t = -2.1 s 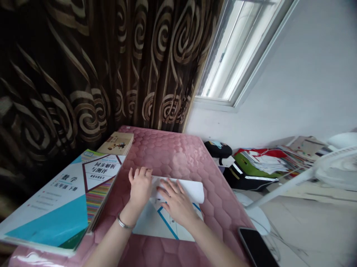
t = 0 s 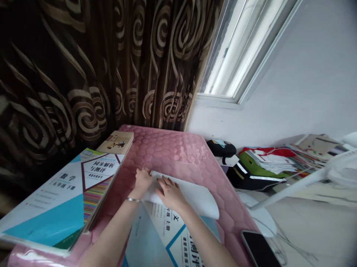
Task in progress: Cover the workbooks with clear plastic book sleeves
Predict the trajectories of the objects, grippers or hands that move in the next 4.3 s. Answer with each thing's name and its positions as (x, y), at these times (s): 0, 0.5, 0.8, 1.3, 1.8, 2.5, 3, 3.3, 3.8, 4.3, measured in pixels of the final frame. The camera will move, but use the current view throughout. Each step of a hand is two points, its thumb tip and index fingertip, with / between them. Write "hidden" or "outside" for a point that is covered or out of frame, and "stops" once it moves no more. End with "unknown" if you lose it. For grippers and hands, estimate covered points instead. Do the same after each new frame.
clear plastic book sleeve: (176, 171) (167, 170) (172, 171) stops
right hand: (156, 189)/(157, 180) (152, 189)/(154, 179) (148, 194)/(150, 183) (148, 195)/(148, 185) (149, 195)/(149, 185) (148, 194)/(149, 183) (154, 189)/(151, 184) (167, 186)/(166, 179) (197, 185)/(196, 182) (198, 183)/(199, 180)

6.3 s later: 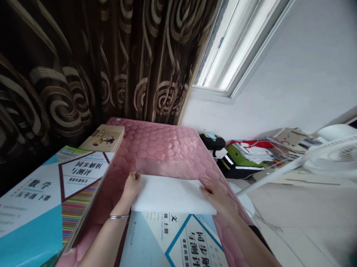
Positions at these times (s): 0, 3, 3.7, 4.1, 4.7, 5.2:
clear plastic book sleeve: (167, 168) (176, 161) (177, 160) (175, 162) (172, 158) (168, 166)
right hand: (201, 187)/(198, 181) (208, 179)/(208, 184) (210, 178)/(209, 185) (206, 178)/(207, 184) (206, 176)/(204, 180) (200, 181)/(201, 188)

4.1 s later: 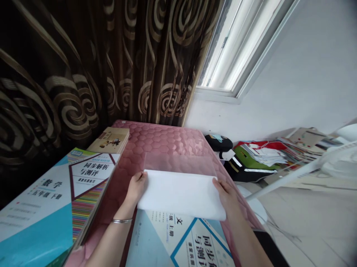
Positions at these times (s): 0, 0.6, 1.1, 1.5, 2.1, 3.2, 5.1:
Chinese language workbook: (180, 221) (180, 217) (178, 218) (178, 217) (179, 217) (178, 216) (178, 212)
clear plastic book sleeve: (180, 164) (176, 160) (172, 167) (174, 166) (173, 167) (172, 166) (174, 163)
left hand: (148, 172)/(145, 180) (145, 171)/(145, 175) (144, 176)/(143, 182) (144, 177)/(144, 182) (145, 177)/(143, 183) (143, 178)/(144, 184) (144, 175)/(145, 178)
right hand: (212, 180)/(213, 186) (212, 178)/(210, 183) (205, 183)/(206, 190) (206, 182)/(207, 190) (206, 183)/(207, 191) (204, 185)/(205, 190) (206, 182)/(207, 185)

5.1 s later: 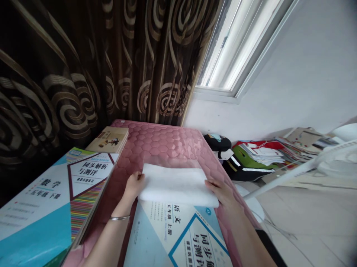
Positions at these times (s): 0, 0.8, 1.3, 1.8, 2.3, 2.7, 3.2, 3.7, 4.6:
clear plastic book sleeve: (173, 162) (176, 158) (177, 159) (179, 155) (182, 154) stops
right hand: (204, 182)/(205, 185) (209, 180)/(209, 189) (209, 181)/(206, 184) (212, 181)/(210, 187) (214, 182)/(211, 188) (214, 183)/(212, 187) (214, 182)/(214, 192) (213, 182)/(213, 191) (215, 183)/(216, 194)

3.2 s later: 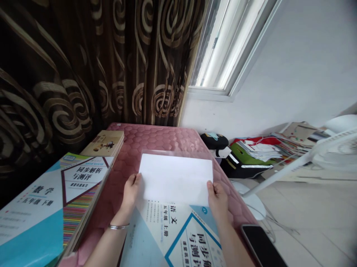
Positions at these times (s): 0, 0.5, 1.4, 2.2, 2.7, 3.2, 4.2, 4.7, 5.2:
Chinese language workbook: (175, 207) (174, 207) (175, 206) (175, 205) (175, 206) (174, 205) (169, 204) stops
clear plastic book sleeve: (177, 154) (176, 153) (177, 153) (177, 154) (177, 155) (175, 156) (166, 160) stops
left hand: (141, 174)/(141, 179) (142, 174)/(140, 181) (141, 174)/(140, 180) (143, 174)/(141, 180) (143, 175)/(140, 182) (142, 175)/(141, 179) (141, 177)/(138, 167) (166, 182)/(164, 171) (167, 183)/(162, 170)
right hand: (209, 181)/(210, 190) (208, 181)/(209, 190) (209, 181)/(212, 193) (207, 181)/(209, 191) (209, 181)/(210, 191) (208, 182)/(207, 189) (196, 173)/(197, 175) (194, 174)/(196, 177) (158, 169)/(158, 163)

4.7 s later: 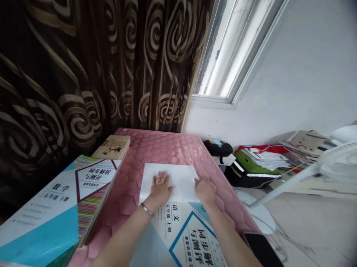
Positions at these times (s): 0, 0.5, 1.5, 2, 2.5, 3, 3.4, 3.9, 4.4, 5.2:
left hand: (170, 186)/(167, 175) (170, 187)/(166, 174) (156, 172)/(153, 164) (155, 172)/(152, 164) (155, 172)/(152, 164) (168, 172)/(165, 164) unknown
right hand: (197, 179)/(199, 182) (162, 173)/(162, 167) (182, 172)/(186, 166) (158, 171)/(160, 164) (183, 172)/(187, 166) (183, 172)/(187, 166) (179, 171)/(182, 166) (181, 172)/(184, 166) (181, 173)/(185, 167) (148, 173)/(154, 171)

